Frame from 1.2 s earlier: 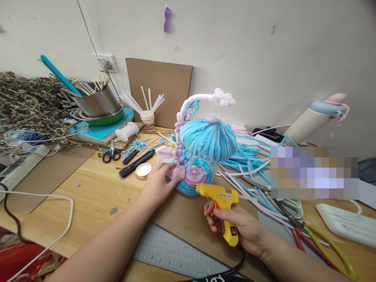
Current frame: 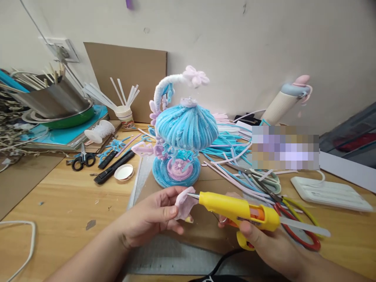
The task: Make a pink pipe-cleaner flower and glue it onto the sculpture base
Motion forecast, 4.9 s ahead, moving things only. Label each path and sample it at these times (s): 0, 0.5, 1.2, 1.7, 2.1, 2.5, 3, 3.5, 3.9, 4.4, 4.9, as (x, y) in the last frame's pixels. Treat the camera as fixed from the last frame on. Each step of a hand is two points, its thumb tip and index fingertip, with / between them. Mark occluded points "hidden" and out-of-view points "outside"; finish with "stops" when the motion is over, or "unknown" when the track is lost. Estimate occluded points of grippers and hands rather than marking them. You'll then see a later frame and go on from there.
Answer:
yellow hot glue gun: (242, 213) (239, 213) (240, 214) (240, 209) (244, 204) (244, 205) (242, 202) (238, 203) (239, 202) (240, 200) (238, 203)
pink pipe-cleaner flower: (186, 204) (187, 205) (188, 204) (187, 202) (187, 198) (188, 199) (184, 192) (183, 192) (180, 189) stops
left hand: (180, 210)/(193, 192) (183, 212)/(195, 193) (184, 211)/(195, 193) (183, 209)/(195, 192) (182, 202)/(193, 187) (181, 202)/(193, 189) (177, 196)/(189, 185) (181, 197)/(189, 183) (176, 194)/(184, 181) stops
right hand: (240, 224)/(220, 227) (233, 223)/(226, 231) (237, 223)/(226, 233) (229, 211)/(229, 222) (233, 206)/(223, 214) (232, 206)/(231, 221) (231, 205)/(228, 217) (225, 205)/(225, 217) (226, 204)/(225, 213) (226, 202)/(222, 210) (224, 205)/(222, 214)

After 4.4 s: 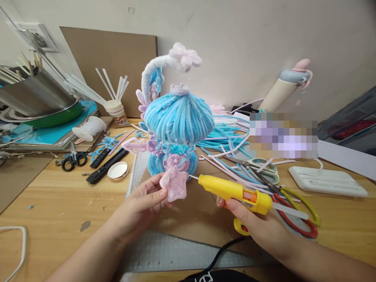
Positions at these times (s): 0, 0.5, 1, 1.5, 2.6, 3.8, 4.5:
yellow hot glue gun: (238, 194) (236, 197) (237, 197) (233, 202) (232, 208) (237, 213) (236, 213)
pink pipe-cleaner flower: (175, 184) (173, 184) (173, 183) (171, 181) (172, 183) (185, 198) (182, 194)
left hand: (169, 189)/(178, 178) (168, 190)/(178, 177) (168, 191)/(176, 176) (166, 188)/(173, 173) (172, 194)/(177, 172) (184, 205)/(191, 185) (181, 201)/(182, 185)
right hand: (224, 197)/(220, 205) (222, 200)/(220, 209) (223, 201)/(217, 207) (219, 205)/(223, 216) (219, 214)/(222, 225) (230, 225)/(223, 231) (226, 223)/(225, 230)

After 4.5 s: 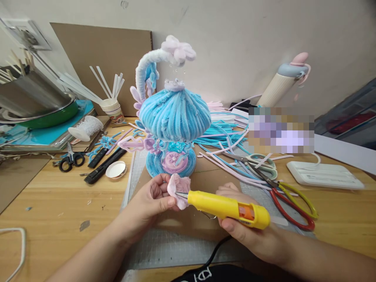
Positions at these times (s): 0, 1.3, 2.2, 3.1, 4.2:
yellow hot glue gun: (233, 209) (235, 210) (230, 207) (249, 195) (229, 203)
pink pipe-cleaner flower: (179, 191) (178, 185) (171, 175) (150, 180) (136, 167)
left hand: (178, 199)/(179, 183) (173, 190)/(177, 180) (163, 183)/(170, 169) (141, 184)/(147, 169) (132, 175)/(133, 164)
right hand: (222, 219)/(222, 226) (226, 221)/(223, 224) (218, 215)/(216, 223) (249, 201)/(230, 214) (228, 193)/(245, 212)

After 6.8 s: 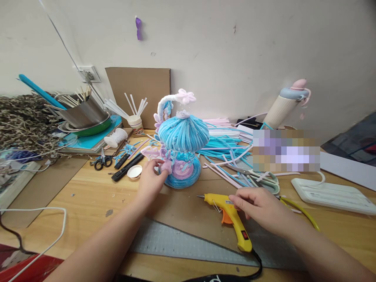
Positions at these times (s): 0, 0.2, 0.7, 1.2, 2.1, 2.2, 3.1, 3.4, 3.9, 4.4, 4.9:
left hand: (166, 169)/(164, 164) (165, 169)/(163, 164) (168, 166)/(163, 165) (169, 168)/(164, 166) (160, 167)/(159, 166) (162, 168)/(160, 167) (161, 169)/(163, 167) (156, 169)/(162, 167) (160, 170)/(161, 167) (161, 172)/(162, 168) (162, 172)/(163, 169)
right hand: (228, 195)/(242, 213) (228, 195)/(242, 213) (227, 197)/(240, 214) (227, 197)/(240, 213) (180, 181)/(171, 179) (180, 181)/(171, 180) (177, 177)/(169, 177) (179, 176)/(168, 169) (186, 194)/(176, 187) (187, 191)/(177, 190) (189, 190)/(177, 187)

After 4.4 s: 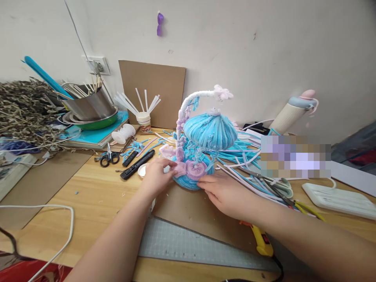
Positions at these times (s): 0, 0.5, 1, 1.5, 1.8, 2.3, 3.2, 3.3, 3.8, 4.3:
left hand: (176, 171)/(177, 166) (177, 171)/(177, 167) (180, 172)/(180, 170) (170, 163)/(172, 164) (173, 167)/(176, 172) (192, 196)/(207, 194) (175, 185)/(170, 193) (169, 175)/(164, 184) (168, 175)/(167, 184) (199, 252)/(204, 272)
right hand: (208, 190)/(195, 190) (209, 190)/(194, 187) (209, 191)/(195, 188) (208, 189)/(195, 189) (206, 188)/(197, 192) (206, 190)/(206, 199) (219, 200)/(230, 211) (217, 218)/(235, 229) (232, 214)/(238, 231) (198, 189)/(195, 198)

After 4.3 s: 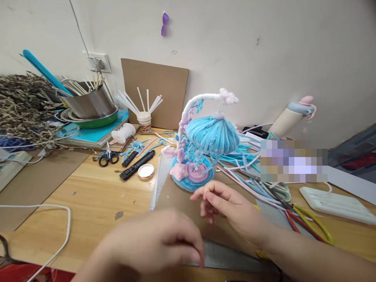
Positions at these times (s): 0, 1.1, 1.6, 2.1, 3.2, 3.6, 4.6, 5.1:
pink pipe-cleaner flower: (179, 172) (179, 172) (179, 172) (179, 172) (190, 187) (189, 186) (191, 185) (191, 183)
left hand: (203, 255)/(208, 276) (204, 212)/(199, 215) (154, 146)/(164, 152) (160, 142)/(173, 149) (164, 176)/(169, 169) (173, 179)/(174, 170) stops
right hand: (202, 191)/(198, 201) (221, 246)/(202, 217) (228, 160)/(217, 164) (221, 157)/(211, 161) (191, 197)/(186, 176) (189, 195)/(184, 179) (190, 192)/(187, 180) (189, 190)/(190, 179)

